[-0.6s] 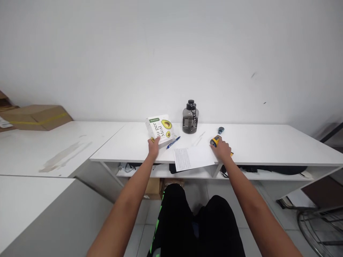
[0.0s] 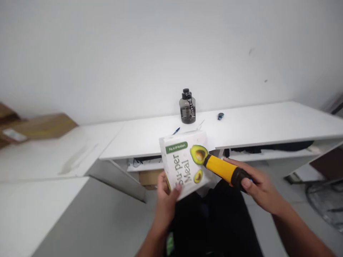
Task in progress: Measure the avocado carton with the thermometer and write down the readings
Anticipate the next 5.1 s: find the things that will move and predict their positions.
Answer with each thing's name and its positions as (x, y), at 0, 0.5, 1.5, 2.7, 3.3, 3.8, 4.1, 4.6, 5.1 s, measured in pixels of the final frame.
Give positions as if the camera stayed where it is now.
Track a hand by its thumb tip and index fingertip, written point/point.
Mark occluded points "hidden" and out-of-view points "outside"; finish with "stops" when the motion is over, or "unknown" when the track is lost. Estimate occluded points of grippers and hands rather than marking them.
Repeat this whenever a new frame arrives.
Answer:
white avocado carton: (185, 164) (187, 178) (192, 179) (170, 127) (165, 121) (142, 123) (147, 122) (148, 122) (152, 121)
yellow infrared thermometer: (224, 170) (230, 189) (233, 191) (222, 157) (210, 128) stops
blue pen: (176, 131) (176, 131) (176, 131) (176, 131) (176, 131) (176, 131) (173, 131) (167, 131) (171, 122)
left hand: (179, 183)/(170, 173) (191, 210)/(169, 190) (193, 211)/(172, 189) (172, 139)/(162, 135) (168, 132)/(159, 132) (151, 132)/(151, 134) (153, 132)/(153, 134) (154, 131)/(155, 134) (158, 130)/(157, 134)
right hand: (235, 179)/(221, 160) (246, 206)/(227, 177) (247, 209)/(226, 176) (225, 158)/(226, 152) (209, 130)/(213, 123) (174, 131)/(167, 127) (167, 131)/(163, 127) (170, 129)/(168, 129) (180, 124)/(178, 121)

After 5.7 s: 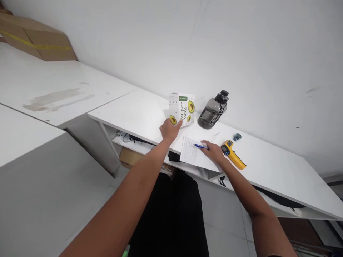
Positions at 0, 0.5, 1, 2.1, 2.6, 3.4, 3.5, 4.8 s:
white avocado carton: (182, 110) (188, 115) (188, 114) (189, 113) (189, 113) (189, 113) (189, 113) (186, 111)
blue pen: (201, 146) (215, 141) (214, 136) (212, 137) (212, 137) (212, 137) (212, 137) (209, 139)
left hand: (181, 120)/(174, 123) (185, 131)/(177, 125) (185, 130)/(177, 124) (186, 130)/(178, 124) (186, 130)/(178, 124) (186, 130)/(178, 124) (186, 130)/(178, 124) (186, 127)/(177, 125)
right hand: (202, 148)/(202, 142) (208, 133)/(205, 129) (203, 132)/(206, 139) (201, 135)/(203, 140) (202, 134)/(204, 139) (202, 134)/(204, 139) (202, 135)/(205, 140) (203, 135)/(203, 131)

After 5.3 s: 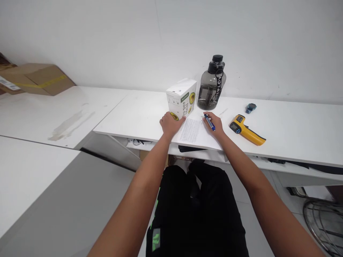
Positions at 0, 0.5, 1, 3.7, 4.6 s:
white avocado carton: (181, 99) (182, 99) (166, 98) (160, 110) (161, 109)
yellow infrared thermometer: (246, 131) (246, 131) (240, 127) (250, 205) (242, 198)
blue pen: (210, 122) (195, 120) stops
left hand: (185, 118)/(174, 116) (186, 116)/(173, 111) (170, 108)/(163, 114) (165, 123)/(150, 117) (169, 129)/(151, 121)
right hand: (204, 118)/(203, 114) (204, 118)/(203, 113) (235, 130)/(242, 124) (244, 216)/(233, 204) (241, 204)/(230, 191)

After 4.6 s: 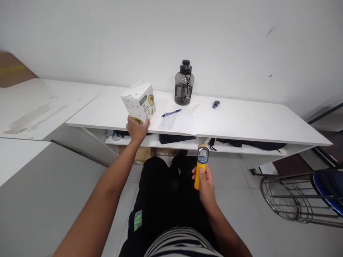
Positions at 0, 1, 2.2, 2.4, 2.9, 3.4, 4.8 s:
yellow infrared thermometer: (202, 163) (203, 115) stops
blue pen: (171, 113) (171, 113) (188, 111) stops
right hand: (200, 166)/(196, 162) (203, 119)/(207, 116) (180, 107)/(180, 113) (179, 109)/(181, 114) (178, 111)/(181, 115) stops

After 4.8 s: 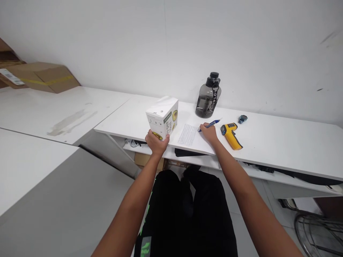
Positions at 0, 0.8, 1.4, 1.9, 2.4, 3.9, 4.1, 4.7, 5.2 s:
white avocado carton: (162, 118) (162, 117) (162, 117) (162, 117) (163, 117) (180, 173) (183, 174) (184, 177) (170, 186)
yellow infrared thermometer: (230, 135) (230, 135) (230, 135) (230, 135) (231, 130) (213, 193) (215, 196) (214, 199) (213, 200)
blue pen: (210, 124) (213, 127) (200, 130) (189, 125) stops
left hand: (166, 135)/(152, 128) (167, 135)/(152, 127) (167, 135)/(152, 128) (167, 135)/(152, 128) (167, 134)/(153, 127) (168, 193)/(164, 179) (170, 196)/(166, 180) (172, 199)/(168, 180) (156, 204)/(155, 189)
right hand: (202, 126)/(206, 129) (204, 118)/(201, 124) (200, 126)/(199, 120) (201, 123)/(198, 120) (225, 131)/(233, 129) (216, 214)/(214, 185) (217, 217)/(215, 191) unknown

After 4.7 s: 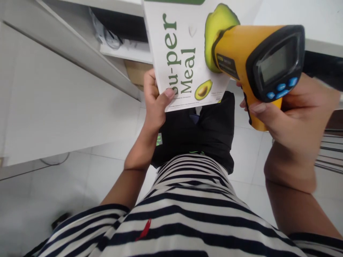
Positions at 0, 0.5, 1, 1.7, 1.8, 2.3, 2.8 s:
white avocado carton: (188, 54) (166, 75) (135, 93) outside outside outside outside
yellow infrared thermometer: (235, 79) (228, 89) (244, 74) outside outside outside outside
left hand: (170, 89)/(163, 74) (151, 99)/(149, 89) (133, 112)/(135, 103) outside outside outside outside

